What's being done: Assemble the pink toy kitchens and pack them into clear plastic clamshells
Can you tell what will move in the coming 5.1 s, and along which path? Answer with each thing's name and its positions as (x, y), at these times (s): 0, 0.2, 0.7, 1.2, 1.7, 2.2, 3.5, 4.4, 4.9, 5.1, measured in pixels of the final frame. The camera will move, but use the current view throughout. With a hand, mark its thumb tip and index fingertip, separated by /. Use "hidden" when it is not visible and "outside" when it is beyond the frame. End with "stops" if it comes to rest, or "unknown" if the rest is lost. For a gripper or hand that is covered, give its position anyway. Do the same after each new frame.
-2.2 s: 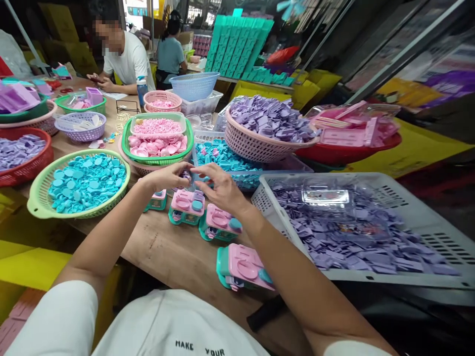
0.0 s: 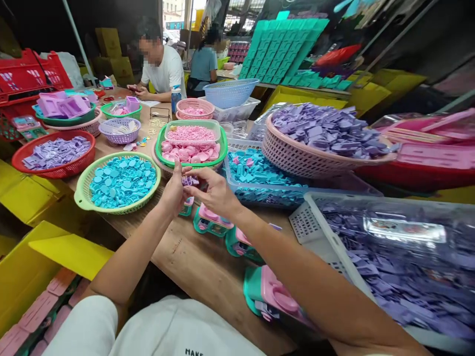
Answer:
small purple plastic shelf piece: (189, 181) (239, 178) (324, 222) (368, 229) (288, 242) (271, 232) (319, 282) (324, 286) (321, 287) (328, 283)
left hand: (181, 156)/(197, 169) (213, 163)/(213, 171) (249, 193)/(238, 190) (179, 173)/(175, 171) (221, 231)/(215, 229) (286, 240)/(266, 243) (316, 283)/(314, 285) (315, 289)/(303, 273) (326, 306)/(300, 289) (327, 296)/(299, 285)
right hand: (187, 188)/(185, 178) (235, 184)/(232, 172) (331, 216)/(316, 213) (368, 225)/(368, 217) (283, 247)/(280, 237) (281, 247)/(266, 227) (328, 289)/(321, 289) (330, 287)/(324, 289) (327, 290)/(327, 295) (327, 286)/(326, 290)

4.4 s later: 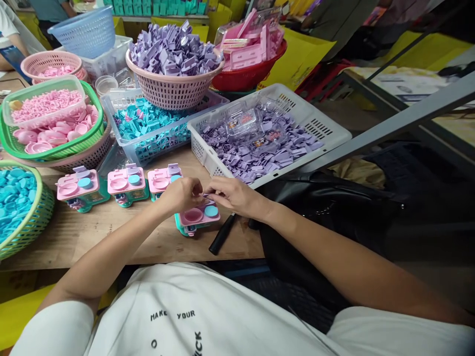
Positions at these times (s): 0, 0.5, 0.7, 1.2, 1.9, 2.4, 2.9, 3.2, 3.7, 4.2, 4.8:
left hand: (205, 202)/(198, 196) (211, 209)/(200, 207) (211, 201)/(200, 205) (216, 203)/(206, 204) (213, 210)/(205, 208) (187, 189)/(192, 186) (136, 130)/(134, 128) (127, 113)/(126, 115) (135, 110)/(134, 113) (139, 106)/(138, 118) (136, 100)/(136, 112)
right hand: (207, 196)/(206, 199) (207, 199)/(210, 201) (207, 196)/(210, 198) (212, 196)/(212, 200) (210, 198)/(207, 202) (186, 161)/(183, 166) (144, 133)/(141, 130) (155, 115)/(149, 120) (151, 131)/(154, 130) (154, 135)/(150, 129) (137, 110)/(133, 110)

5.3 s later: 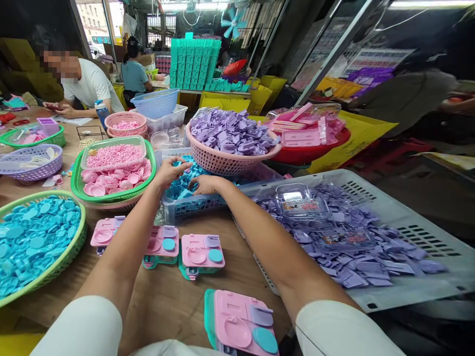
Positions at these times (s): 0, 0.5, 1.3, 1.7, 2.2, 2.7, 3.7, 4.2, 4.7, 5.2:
small blue plastic shelf piece: hidden hidden hidden hidden hidden (191, 198) (204, 236) (208, 238) stops
left hand: (194, 162)/(183, 165) (196, 166)/(190, 176) (198, 170)/(188, 168) (195, 169)/(186, 169) (193, 164)/(182, 165) unknown
right hand: (194, 197)/(189, 192) (189, 189)/(185, 183) (189, 194)/(192, 190) (194, 168)/(195, 173) (189, 186)/(186, 177) (191, 200)/(187, 191) (211, 241)/(201, 228) (210, 243)/(205, 233) (208, 247)/(208, 240) (208, 242)/(210, 237)

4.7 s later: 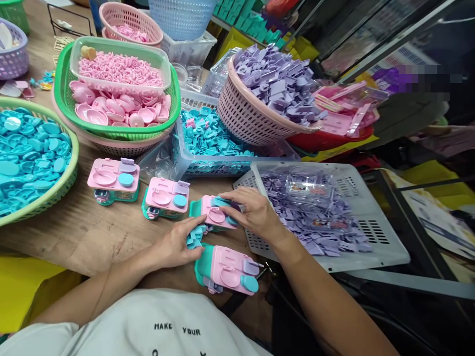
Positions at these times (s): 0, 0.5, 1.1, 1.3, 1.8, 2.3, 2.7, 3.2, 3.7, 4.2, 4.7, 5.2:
handful of blue plastic pieces: (196, 236) (194, 236) (190, 225) (194, 218) (213, 204) (206, 218) (171, 236) (126, 234) (129, 210) (141, 204) (109, 204) (83, 233)
small blue plastic shelf piece: (220, 202) (218, 201) (214, 190) (212, 189) (213, 185) (227, 196) stops
small blue plastic shelf piece: hidden hidden hidden hidden hidden hidden (183, 224) (162, 179) (162, 179) (163, 181) (163, 186) (164, 179)
left hand: (202, 250)/(209, 214) (199, 247)/(208, 214) (201, 240)/(202, 209) (206, 232)/(204, 202) (216, 219)/(229, 199) (224, 237)/(219, 203) (190, 256)/(181, 201) (147, 238)/(142, 203) (150, 215)/(145, 182) (152, 213)/(158, 183) (140, 205)/(132, 186) (93, 222)/(103, 216)
right hand: (218, 207)/(216, 200) (221, 201)/(216, 198) (221, 192)/(216, 191) (222, 193)/(217, 192) (224, 190)/(220, 191) (234, 206)/(228, 193) (186, 230)/(185, 220) (159, 182)/(159, 181) (162, 186)/(165, 186) (162, 180)/(161, 184) (158, 185)/(157, 179) (103, 234)/(107, 220)

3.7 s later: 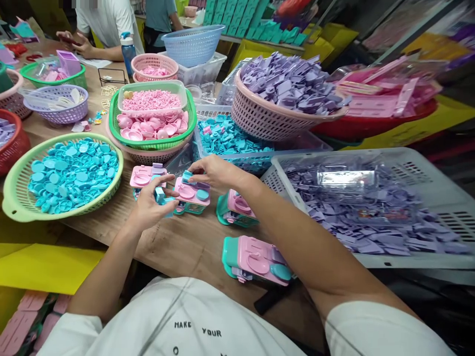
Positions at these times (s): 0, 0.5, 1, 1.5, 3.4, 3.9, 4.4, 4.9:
handful of blue plastic pieces: (164, 199) (172, 195) (150, 194) (134, 214) hidden hidden hidden hidden
small blue plastic shelf piece: hidden hidden hidden (149, 210) (145, 164) stops
small blue plastic shelf piece: hidden hidden hidden hidden (227, 219) (270, 222) (269, 242) (272, 247)
left hand: (180, 202)/(175, 178) (182, 202)/(185, 179) (172, 193)/(165, 181) (142, 203)/(145, 204) (242, 191)/(240, 198) (290, 231)/(273, 216) (282, 251)/(260, 238) (288, 253)/(253, 239)
right hand: (188, 181)/(191, 183) (188, 177)/(188, 181) (185, 180)/(184, 176) (148, 214)/(149, 205) (229, 210)/(222, 205) (270, 236)/(267, 214) (271, 237)/(266, 242) (274, 238)/(268, 243)

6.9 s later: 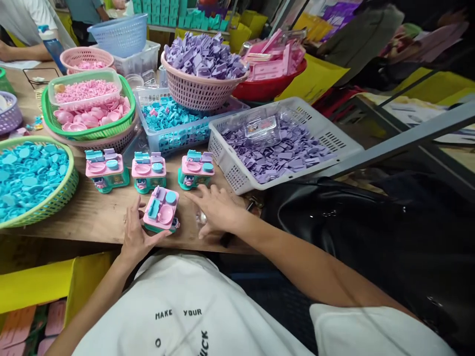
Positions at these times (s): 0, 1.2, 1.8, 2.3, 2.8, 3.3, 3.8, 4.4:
pink and teal toy kitchen: (161, 211) (194, 211) (199, 215) (190, 210) (186, 205) (187, 205) (189, 208) (194, 210)
clear plastic clamshell cover: (203, 216) (199, 206) (200, 212) (241, 204) (232, 215) (225, 209) (207, 202) (195, 209)
left hand: (167, 229)/(139, 195) (206, 236)/(189, 188) (211, 240)/(193, 194) (206, 232)/(183, 188) (203, 228)/(179, 184) (203, 229)/(180, 184) (205, 231)/(182, 187) (206, 230)/(184, 190)
right hand: (197, 229)/(188, 194) (194, 231)/(183, 186) (193, 234)/(185, 191) (223, 214)/(237, 183) (227, 228)/(230, 201) (227, 231)/(214, 192) (198, 226)/(187, 179) (192, 222)/(172, 185)

